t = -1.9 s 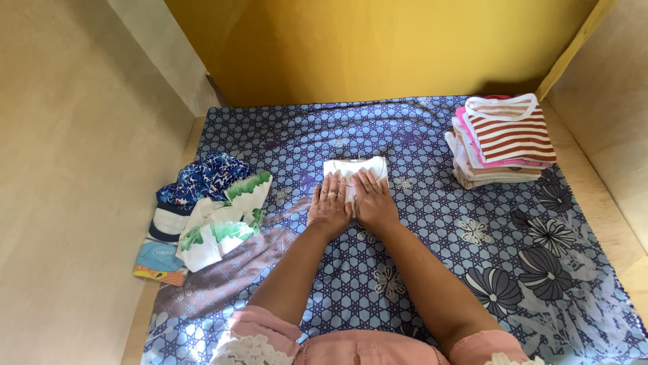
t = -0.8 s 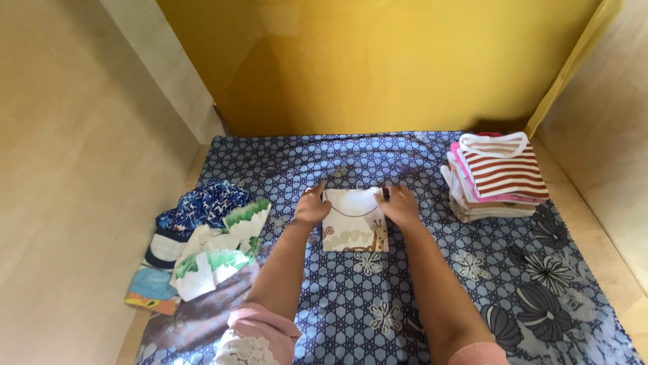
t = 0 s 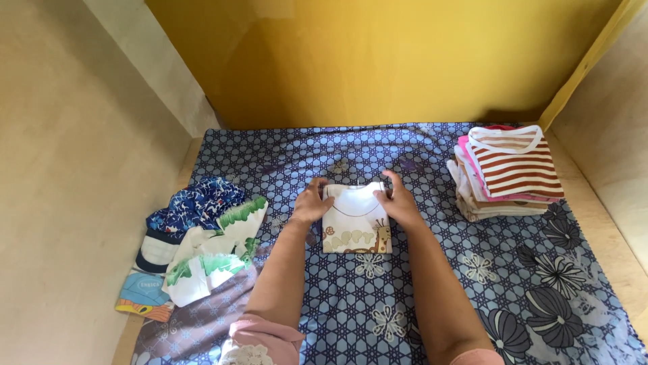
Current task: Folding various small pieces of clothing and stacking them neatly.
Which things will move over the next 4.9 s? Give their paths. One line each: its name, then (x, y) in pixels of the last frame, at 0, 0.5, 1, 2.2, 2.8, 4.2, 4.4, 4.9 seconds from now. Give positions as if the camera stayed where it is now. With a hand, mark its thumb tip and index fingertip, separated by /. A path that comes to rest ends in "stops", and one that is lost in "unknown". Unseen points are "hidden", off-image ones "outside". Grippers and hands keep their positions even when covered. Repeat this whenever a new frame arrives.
white baby shirt with giraffe print: (356, 218) (353, 217) (351, 223) (350, 213) (478, 149) (520, 134) (518, 134) (510, 137)
left hand: (332, 199)/(324, 182) (320, 202)/(324, 199) (323, 210)/(333, 207) (325, 220)/(332, 193) (439, 164)/(442, 123) (509, 149)/(503, 124) (509, 149)/(502, 125) (478, 159)/(467, 130)
right hand: (375, 193)/(384, 177) (384, 195)/(383, 195) (379, 212)/(370, 212) (376, 214)/(370, 203) (498, 151)/(490, 132) (508, 128)/(510, 113) (507, 128)/(510, 112) (515, 124)/(513, 115)

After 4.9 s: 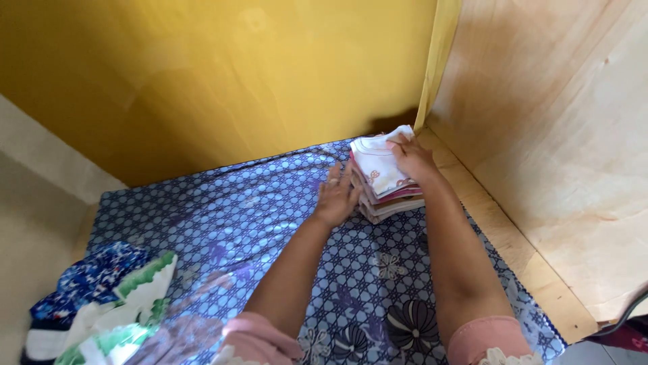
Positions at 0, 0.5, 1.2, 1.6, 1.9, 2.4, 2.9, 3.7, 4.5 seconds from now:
white baby shirt with giraffe print: (385, 163) (365, 185) stops
white Bali T-shirt with green trim: (116, 319) (116, 319) (139, 316) (146, 316) (178, 287) (217, 258) (249, 246) (278, 273) (269, 276)
left hand: (362, 189)/(349, 163) (240, 248)/(217, 230) (144, 330)/(128, 304) (135, 334)/(140, 309) (173, 284)/(173, 269) (151, 238)/(164, 226) (141, 247)/(163, 245) (163, 259)/(163, 254) (255, 256)/(249, 230)
right hand: (391, 149)/(390, 140) (268, 201)/(267, 182) (168, 304)/(155, 283) (164, 327)/(136, 299) (173, 300)/(169, 293) (229, 258)/(224, 257) (266, 241)/(274, 236) (283, 233)/(277, 230) (251, 232)/(252, 228)

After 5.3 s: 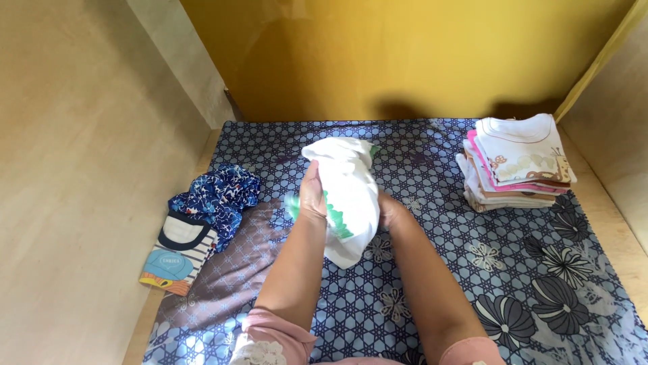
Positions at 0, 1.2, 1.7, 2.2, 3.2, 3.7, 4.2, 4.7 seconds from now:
white Bali T-shirt with green trim: (346, 200) (356, 209) (365, 223) (356, 193) (373, 245) (365, 232) (366, 240) (363, 227)
left hand: (318, 158)/(337, 150) (306, 169)/(311, 156) (336, 211)/(334, 200) (325, 164)/(318, 159) (360, 205)/(349, 183) (312, 172)/(309, 168) (334, 198)/(330, 185) (309, 158)/(302, 159)
right hand: (354, 191)/(345, 189) (378, 198)/(389, 194) (393, 206)/(395, 207) (391, 174)/(390, 168) (409, 199)/(412, 187) (401, 185)/(406, 181) (404, 196)/(406, 183) (411, 182)/(417, 174)

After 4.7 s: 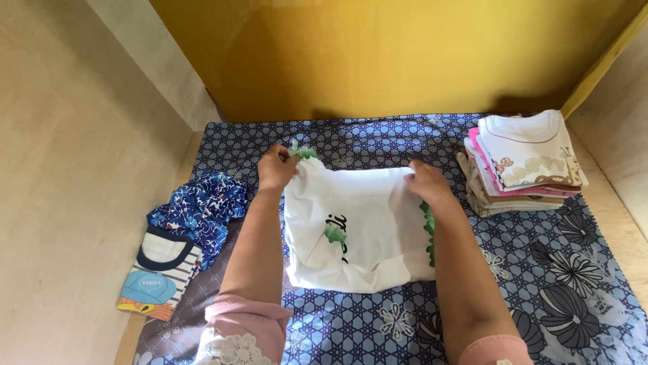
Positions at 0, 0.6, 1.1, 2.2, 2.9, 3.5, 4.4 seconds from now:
white Bali T-shirt with green trim: (357, 225) (355, 212) (353, 211) (360, 205) (359, 211) (362, 211) (358, 219)
left hand: (298, 156)/(291, 157) (327, 181)/(332, 169) (301, 175)/(291, 160) (310, 154)/(306, 131) (325, 195)/(313, 173) (325, 220)/(329, 208) (276, 207)/(273, 209)
right hand: (405, 176)/(411, 168) (366, 172)/(365, 167) (391, 166)/(390, 152) (400, 157)/(400, 141) (386, 183)/(392, 164) (369, 214)/(365, 201) (369, 244)/(370, 244)

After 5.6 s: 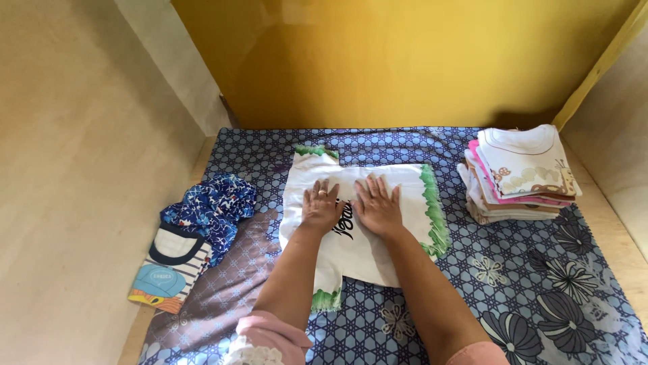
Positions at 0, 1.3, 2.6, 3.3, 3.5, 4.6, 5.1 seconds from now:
white Bali T-shirt with green trim: (358, 221) (364, 222) (357, 222) (351, 222) (354, 215) (356, 210) (355, 205)
left hand: (342, 203)/(336, 185) (357, 221)/(350, 198) (324, 164)/(321, 151) (320, 157)/(321, 153) (319, 144)/(319, 140) (325, 191)/(311, 173) (302, 188)/(298, 171)
right hand: (354, 201)/(358, 182) (413, 231)/(414, 211) (382, 168)/(379, 155) (386, 168)/(385, 164) (387, 160)/(388, 157) (384, 182)/(396, 163) (342, 203)/(341, 184)

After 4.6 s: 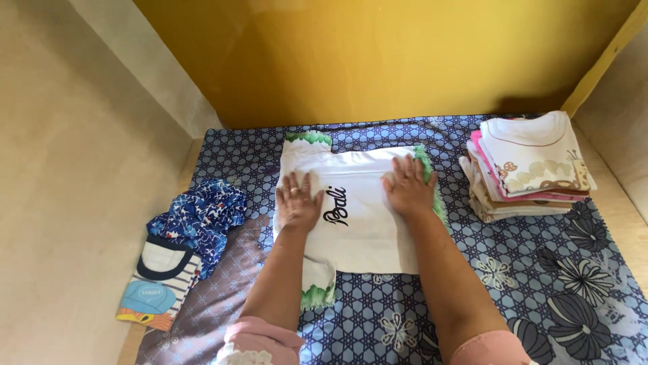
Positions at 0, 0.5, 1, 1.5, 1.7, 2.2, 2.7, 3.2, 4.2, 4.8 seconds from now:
left hand: (321, 192)/(305, 173) (297, 189)/(292, 172) (284, 180)/(278, 171) (340, 218)/(337, 198) (336, 223)/(323, 198) (293, 225)/(277, 208) (353, 244)/(347, 219) (340, 239)/(325, 212) (327, 265)/(332, 253) (290, 248)/(272, 230)
right hand: (384, 178)/(396, 158) (340, 204)/(338, 184) (340, 208)/(338, 186) (343, 207)/(343, 186) (351, 205)/(356, 183) (412, 201)/(430, 182) (348, 221)/(354, 198) (401, 208)/(414, 188) (375, 217)/(387, 194) (345, 226)/(346, 200)

